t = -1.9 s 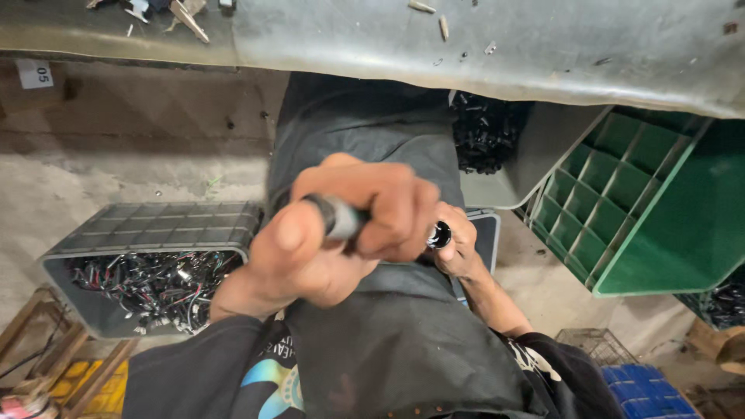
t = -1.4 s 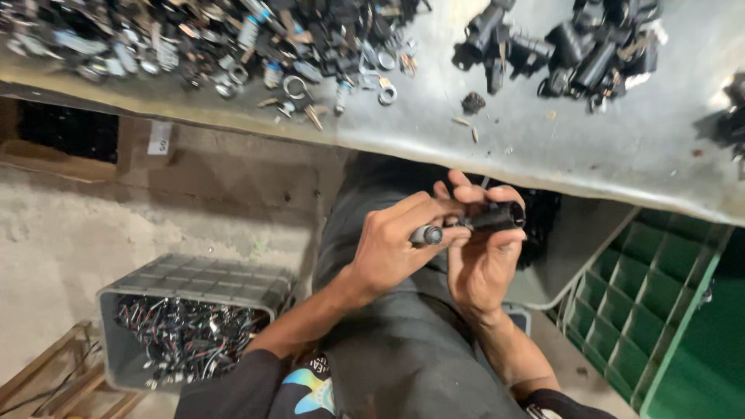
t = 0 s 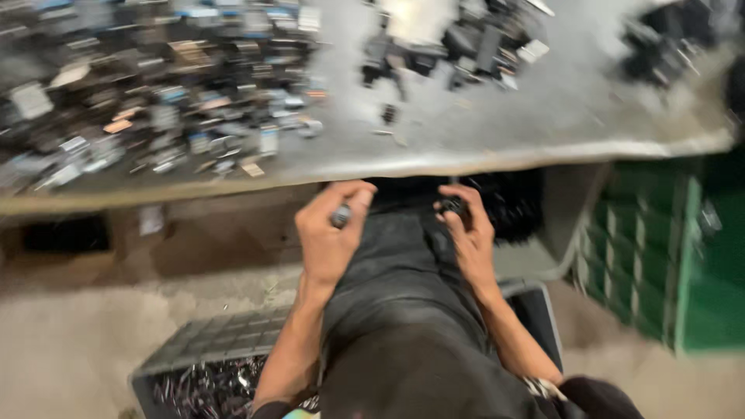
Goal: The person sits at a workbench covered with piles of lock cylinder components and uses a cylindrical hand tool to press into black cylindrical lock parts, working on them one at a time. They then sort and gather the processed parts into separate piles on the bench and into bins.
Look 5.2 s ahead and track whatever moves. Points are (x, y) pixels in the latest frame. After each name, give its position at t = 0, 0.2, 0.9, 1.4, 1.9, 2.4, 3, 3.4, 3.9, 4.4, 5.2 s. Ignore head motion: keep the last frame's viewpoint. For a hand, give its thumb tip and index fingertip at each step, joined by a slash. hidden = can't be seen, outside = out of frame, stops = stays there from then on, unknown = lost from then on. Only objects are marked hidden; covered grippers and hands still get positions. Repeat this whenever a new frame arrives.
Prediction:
grey cylindrical hand tool: (341, 216) (423, 232) (423, 125) (431, 95) (439, 60) (350, 184) (339, 212) (345, 224) (395, 228) (303, 238) (315, 263)
black cylindrical lock housing: (454, 207) (503, 212) hidden hidden hidden hidden hidden hidden hidden hidden hidden
black cylindrical lock housing: (489, 49) (489, 49) (489, 49) (482, 47) (473, 44) (412, 158) (388, 188) (396, 199) (437, 221) (430, 243) (424, 268)
lock cylinder with black-headed keys: hidden hidden hidden hidden (496, 69) (539, 89) (687, 90) (676, 69) hidden hidden hidden
lock cylinder with black-headed keys: hidden hidden hidden hidden hidden (434, 146) (408, 179) (414, 191) hidden hidden hidden
left hand: (365, 191)/(364, 187) (444, 217)/(443, 208) (430, 126)/(437, 107) (469, 64)/(468, 55) (449, 67)/(456, 30) (379, 151)/(381, 139) (363, 185)/(363, 171) (368, 198)/(371, 185) (418, 211)/(418, 199) (339, 220)/(357, 227) (337, 263)/(366, 262)
right hand: (449, 212)/(448, 193) (493, 214)/(500, 199) outside/(536, 407) (521, 292)/(524, 314) (475, 76)/(494, 52) (521, 95)/(540, 75) (646, 85)/(686, 78) (691, 50)/(725, 32) (427, 221)/(437, 190) (427, 255)/(421, 228) (418, 272)/(412, 258)

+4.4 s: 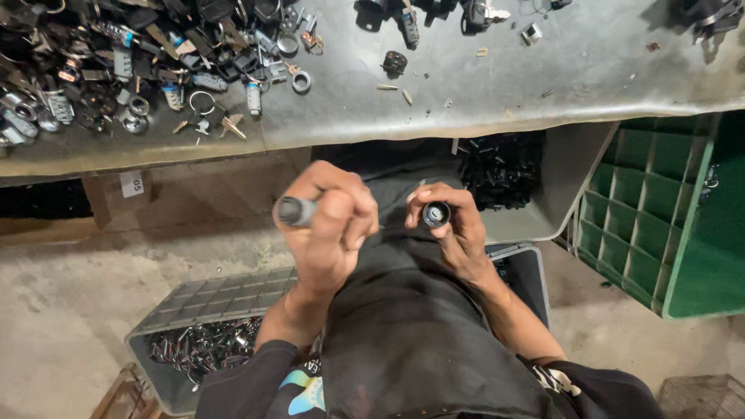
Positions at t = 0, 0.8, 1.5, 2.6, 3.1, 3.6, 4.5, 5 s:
grey cylindrical hand tool: (298, 212) (313, 243) (357, 233) (338, 212) (367, 247) (385, 240) (372, 222) (406, 229)
black cylindrical lock housing: (435, 214) (426, 238) (434, 243) (438, 265) hidden hidden hidden hidden
left hand: (338, 192)/(358, 199) (339, 244)/(370, 240) (389, 228)/(402, 230) (384, 199)/(385, 227) (371, 255)/(404, 262) (382, 238)/(404, 271) (355, 219)/(395, 256) (414, 225)/(416, 271)
right hand: (432, 228)/(426, 198) (420, 243)/(414, 228) (424, 254)/(419, 244) (445, 283)/(421, 259) (454, 298)/(435, 271) (455, 304)/(440, 275) stops

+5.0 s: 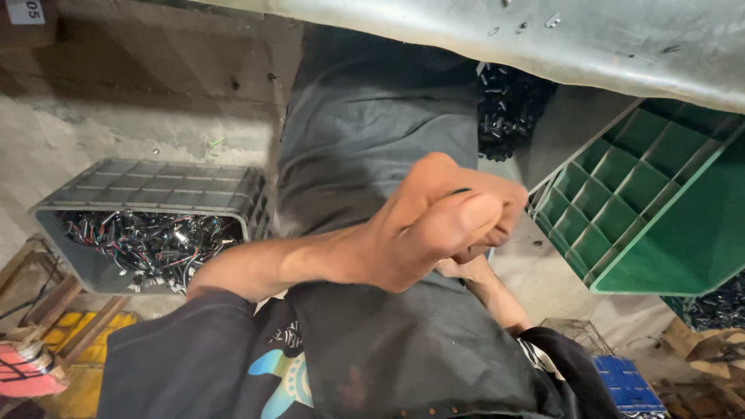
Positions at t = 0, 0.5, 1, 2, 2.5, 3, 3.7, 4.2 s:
grey cylindrical hand tool: (459, 196) (407, 246) (334, 219) outside outside outside (371, 109) (477, 171)
black cylindrical lock housing: hidden hidden (492, 161) (541, 86) (508, 115) (503, 121) (519, 141) hidden
black cylindrical lock housing: hidden hidden hidden outside outside outside (448, 84) (515, 147)
left hand: (483, 200)/(450, 248) (423, 253)/(415, 264) (421, 251)/(389, 209) outside outside outside (443, 108)/(437, 24) (509, 163)/(537, 110)
right hand: (429, 256)/(428, 221) (429, 246)/(426, 216) (519, 175)/(470, 148) (580, 101)/(558, 43) (510, 131)/(500, 83) (475, 127)/(517, 87) (498, 138)/(529, 119) (479, 158)/(507, 116)

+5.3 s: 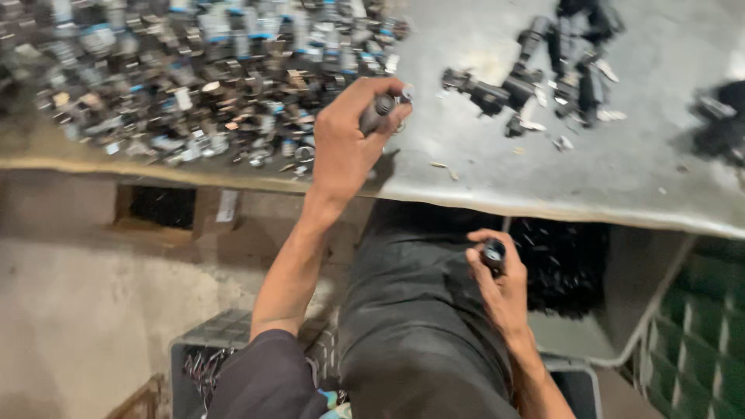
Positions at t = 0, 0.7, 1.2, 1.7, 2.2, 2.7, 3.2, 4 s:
grey cylindrical hand tool: (376, 114) (294, 130) (222, 143) (397, 223) (326, 216) (391, 255) (390, 257) (432, 247)
black cylindrical lock housing: (494, 254) (479, 249) (444, 265) (467, 252) (472, 260) (467, 295) (460, 296) hidden
right hand: (469, 253)/(474, 238) (456, 251)/(462, 231) (432, 270)/(428, 247) (460, 257)/(455, 231) (463, 278)/(456, 241) (451, 299)/(450, 276) (450, 298)/(447, 299) (457, 311)/(451, 295)

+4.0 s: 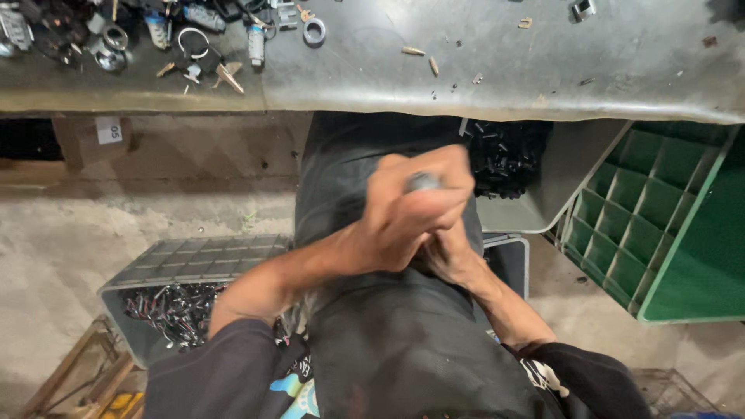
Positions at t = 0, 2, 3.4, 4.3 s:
grey cylindrical hand tool: (421, 185) hidden (482, 36) (224, 128)
black cylindrical lock housing: hidden (471, 138) (568, 51) hidden
black-headed keys: outside outside hidden (556, 22)
right hand: (424, 226)/(417, 210) (488, 157)/(469, 103) (544, 68)/(585, 26) (531, 39)/(555, 3)

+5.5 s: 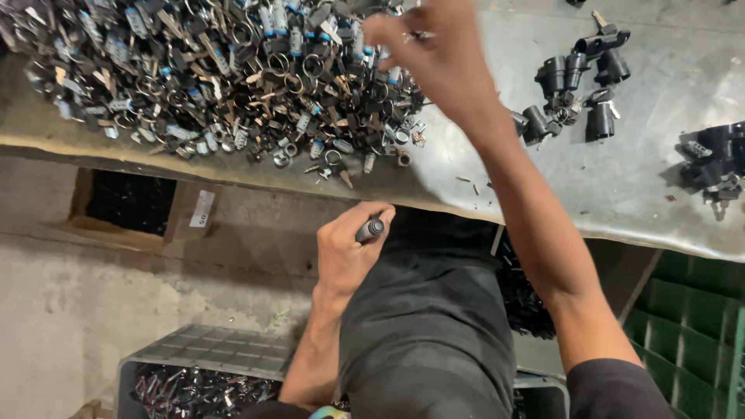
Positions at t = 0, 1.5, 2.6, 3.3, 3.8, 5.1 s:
grey cylindrical hand tool: (370, 230) (452, 278) (365, 205) (452, 270) (438, 265) (439, 278)
black cylindrical lock housing: hidden (481, 271) (496, 296) (500, 261) (493, 254) (484, 254)
left hand: (392, 214)/(386, 206) (477, 270)/(481, 254) (409, 204)/(410, 203) (487, 282)/(482, 257) (478, 270)/(474, 247) (473, 264)/(466, 254)
right hand: (378, 38)/outside (470, 278)/(474, 243) (506, 309)/(475, 301) (517, 275)/(496, 246) (514, 266)/(486, 245) (496, 264)/(472, 245)

